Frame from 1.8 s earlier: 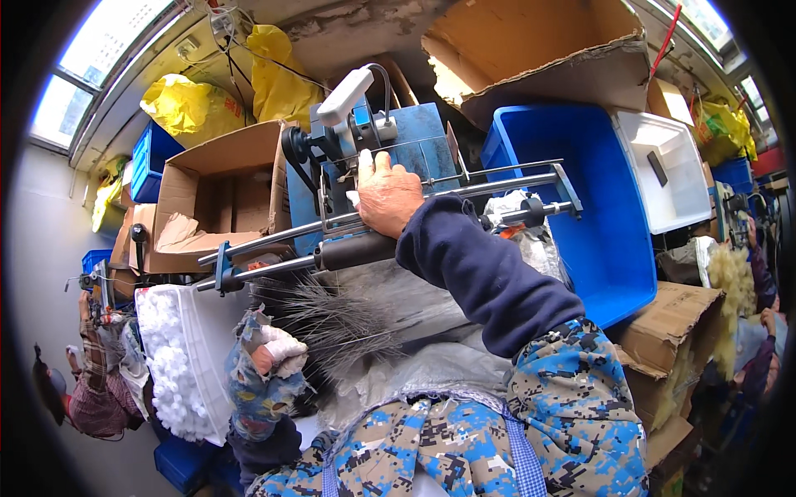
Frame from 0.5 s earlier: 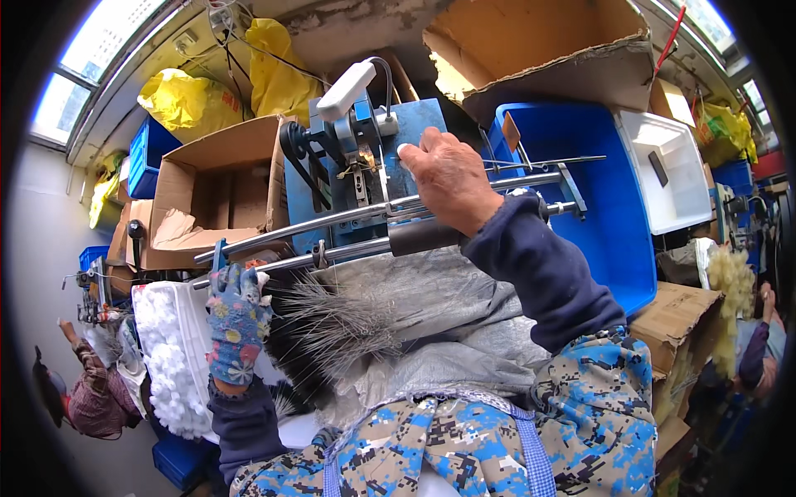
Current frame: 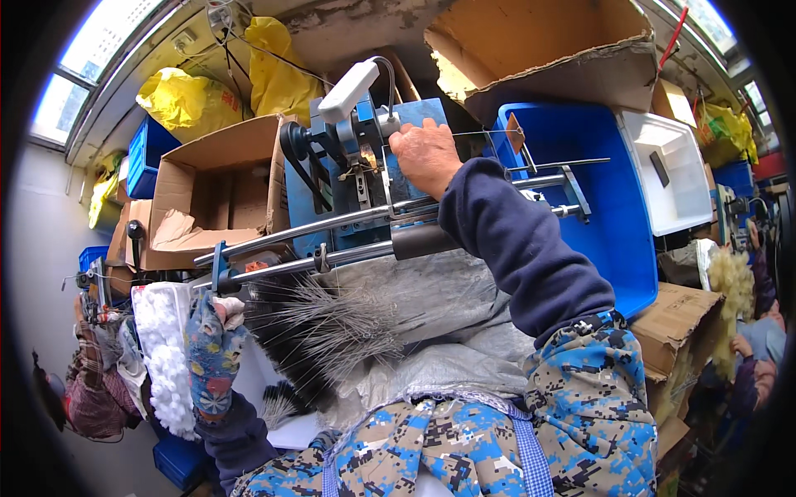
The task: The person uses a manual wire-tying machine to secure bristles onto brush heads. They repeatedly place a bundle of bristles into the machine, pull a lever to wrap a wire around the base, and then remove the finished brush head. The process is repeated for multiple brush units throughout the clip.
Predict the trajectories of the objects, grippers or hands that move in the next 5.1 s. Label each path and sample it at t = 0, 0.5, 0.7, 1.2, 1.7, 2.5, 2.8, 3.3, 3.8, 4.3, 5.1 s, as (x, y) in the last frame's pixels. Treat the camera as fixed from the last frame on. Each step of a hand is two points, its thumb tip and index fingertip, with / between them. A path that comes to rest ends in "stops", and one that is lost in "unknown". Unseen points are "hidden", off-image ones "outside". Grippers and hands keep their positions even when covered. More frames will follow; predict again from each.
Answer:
sliding metal carriage with dark grip: (429, 240) (429, 240) (432, 236) (364, 253) (433, 238) stops
wire-handled bristle brush: (450, 135) (450, 132) (441, 135) (404, 141) (476, 128) hidden hidden hidden hidden hidden hidden
wire-handled bristle brush: hidden (253, 331) (283, 352) (329, 354) (335, 349) (418, 244) (464, 138) (456, 135) (456, 137) stops
left hand: (235, 321)/(236, 306) (182, 373)/(178, 359) (193, 387)/(195, 374) (246, 382)/(244, 363) (259, 364)/(248, 352) (295, 324)/(286, 299) (264, 305)/(265, 275) (267, 322)/(260, 312) (269, 327)/(264, 325) (268, 325)/(261, 326) (248, 368)/(232, 365)
right hand: (405, 152)/(403, 150) (411, 150)/(412, 140) (421, 181)/(432, 147) (361, 194)/(377, 156) (447, 144)/(453, 131) (427, 255)/(407, 241) (410, 152)/(407, 150) (405, 152)/(405, 149) (402, 153)/(401, 152) (402, 148)/(401, 148) (407, 145)/(406, 137)

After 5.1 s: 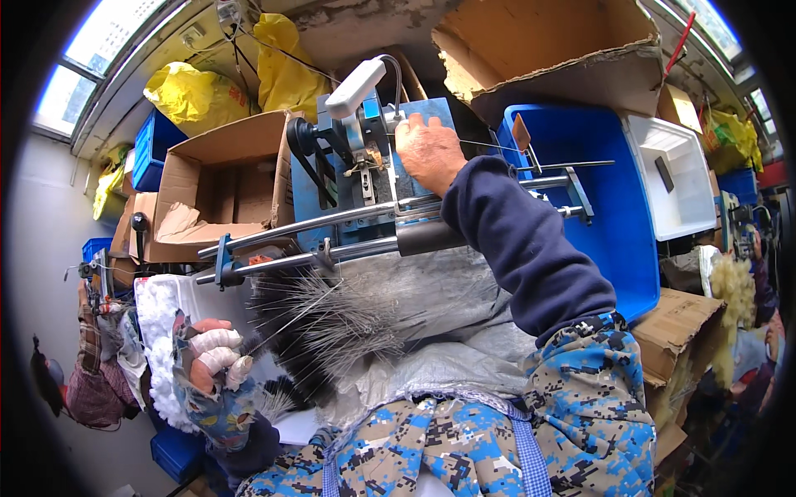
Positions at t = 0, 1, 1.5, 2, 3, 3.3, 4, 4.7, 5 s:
wire-handled bristle brush: (463, 142) (463, 137) (462, 136) (448, 134) (435, 135) (478, 134) hidden hidden hidden
wire-handled bristle brush: (286, 326) (320, 335) (326, 335) (344, 340) (313, 371) (332, 360) (357, 359) hidden hidden
left hand: (250, 359)/(233, 355) (283, 363)/(258, 357) (287, 358)/(265, 355) (304, 361)/(284, 358) (208, 388)/(197, 377) (224, 372)/(211, 364) (292, 345)/(275, 336) (376, 333)/(380, 297) (364, 353)/(367, 318)
right hand: (413, 144)/(413, 136) (415, 151)/(415, 147) (412, 154)/(411, 150) (427, 156)/(433, 132) (421, 182)/(429, 152) (472, 143)/(466, 138) (456, 286)/(449, 276) (514, 232)/(507, 220) (506, 233)/(503, 226)

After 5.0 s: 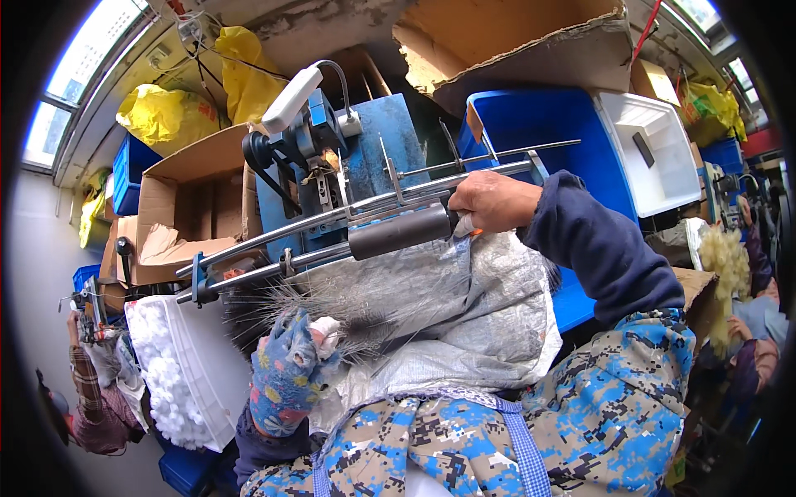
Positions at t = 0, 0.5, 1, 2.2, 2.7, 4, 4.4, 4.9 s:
sliding metal carriage with dark grip: (399, 232) (399, 232) (399, 232) (399, 232) (399, 232) (395, 234) (373, 240) (387, 237)
wire-handled bristle brush: hidden hidden (286, 316) (416, 133) (415, 132) (394, 132) (377, 137) (387, 134)
wire-handled bristle brush: hidden hidden hidden (271, 368) (272, 376) (258, 379) (263, 375) (252, 369)
left hand: (332, 358)/(330, 324) (317, 352)/(311, 318) (321, 349)/(326, 332) (224, 327)/(223, 293) (229, 321)/(245, 301) (190, 328)/(201, 309) (199, 324)/(208, 303) (193, 329)/(196, 308)
right hand: (470, 225)/(466, 217) (469, 223)/(460, 216) (459, 219)/(455, 208) (368, 152)/(367, 147) (365, 153)/(363, 151) (378, 180)/(389, 140) (356, 184)/(369, 145) (379, 179)/(383, 146)

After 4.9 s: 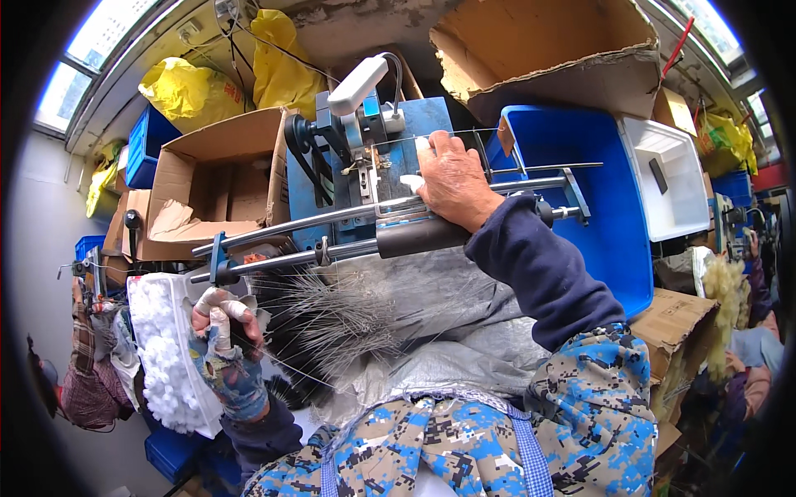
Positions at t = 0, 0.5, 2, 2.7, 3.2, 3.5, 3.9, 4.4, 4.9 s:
wire-handled bristle brush: (432, 135) (470, 232) hidden hidden hidden hidden hidden hidden hidden
wire-handled bristle brush: (276, 358) (261, 365) (458, 134) (435, 136) (428, 137) (472, 132) hidden hidden hidden
wire-handled bristle brush: hidden hidden (326, 306) (366, 304) (332, 296) (350, 273) (350, 270) (466, 139) (458, 134)
left hand: (215, 310)/(220, 288) (189, 330)/(184, 305) (270, 337)/(269, 323) (291, 341)/(284, 330) (276, 342)/(264, 334) (288, 324)/(276, 314) (295, 320)/(287, 310) (271, 328)/(266, 291) (268, 321)/(260, 296)
right hand: (419, 178)/(426, 146) (488, 241)/(474, 230) (407, 147)/(405, 146) (407, 180)/(424, 145) (403, 183)/(417, 147) (459, 138)/(454, 130) (447, 292)/(436, 269) (416, 153)/(411, 151) (414, 148)/(412, 145)

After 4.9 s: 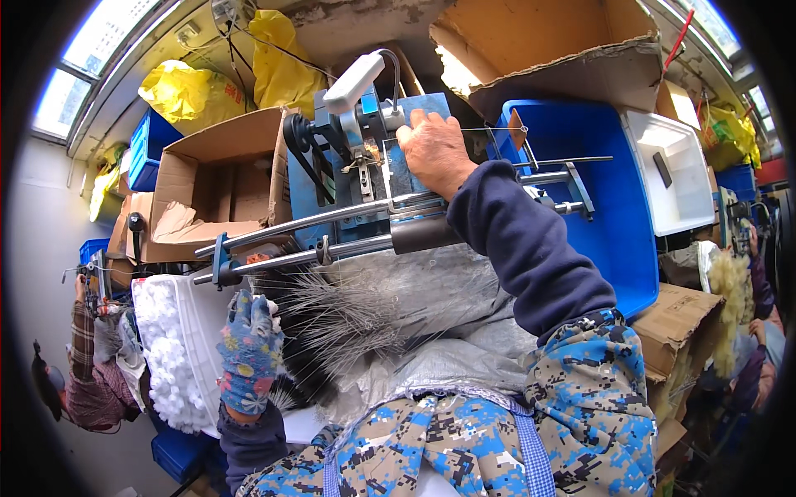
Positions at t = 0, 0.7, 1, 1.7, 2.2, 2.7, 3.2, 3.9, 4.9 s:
sliding metal carriage with dark grip: (430, 234) (430, 234) (430, 234) (367, 245) (436, 232) stops
wire-handled bristle brush: (458, 129) (453, 128) (445, 129) (402, 136) (478, 128) hidden hidden hidden hidden
wire-handled bristle brush: hidden hidden (275, 329) (333, 324) (347, 295) (358, 284) (331, 276) (301, 289) (300, 282)
left hand: (271, 321)/(262, 297) (256, 345)/(250, 317) (234, 365)/(228, 346) (280, 365)/(275, 346) (276, 360)/(273, 342) (283, 345)/(277, 330) (280, 338)/(273, 322) (259, 328)/(258, 316) (262, 320)/(261, 301)
right hand: (414, 145)/(412, 142) (407, 144)/(404, 141) (417, 150)/(418, 133) (362, 188)/(379, 147) (457, 131)/(457, 122) (436, 301)/(420, 297) (501, 337)/(503, 333) (478, 335)/(466, 312) (445, 344)/(444, 340)

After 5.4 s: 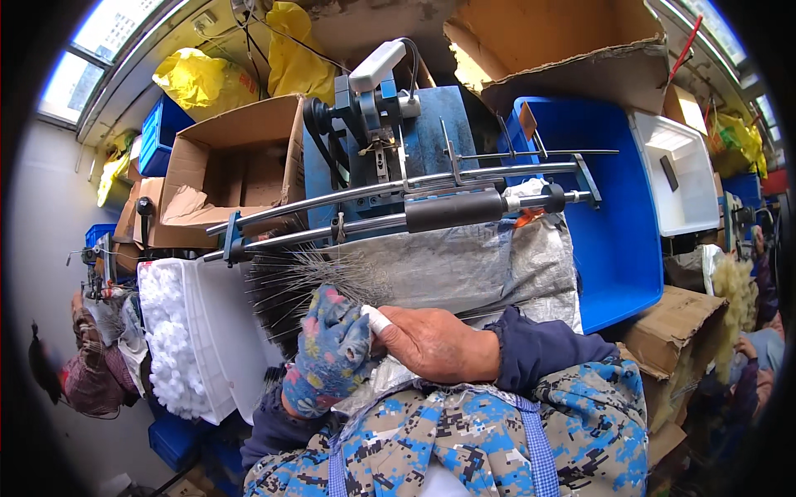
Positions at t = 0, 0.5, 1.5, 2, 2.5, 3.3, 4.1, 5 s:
wire-handled bristle brush: (369, 322) (476, 118) (475, 128) (465, 117) (455, 119) (479, 119) hidden hidden
wire-handled bristle brush: hidden hidden (281, 304) (322, 292) (371, 308) (360, 311) (434, 258) (468, 119)
left hand: (364, 349)/(368, 320) (274, 310)/(267, 278) (239, 346)/(232, 324) (273, 331)/(268, 313) (302, 338)/(300, 320) (305, 338)/(299, 327) (320, 320)/(311, 295) (281, 315)/(276, 273)
right hand: (388, 344)/(374, 320) (430, 129)/(427, 126) (430, 134)/(428, 132) (424, 127)/(420, 126) (436, 164)/(448, 132) (458, 140)/(462, 119) (435, 264)/(418, 247) (417, 133)/(417, 133)

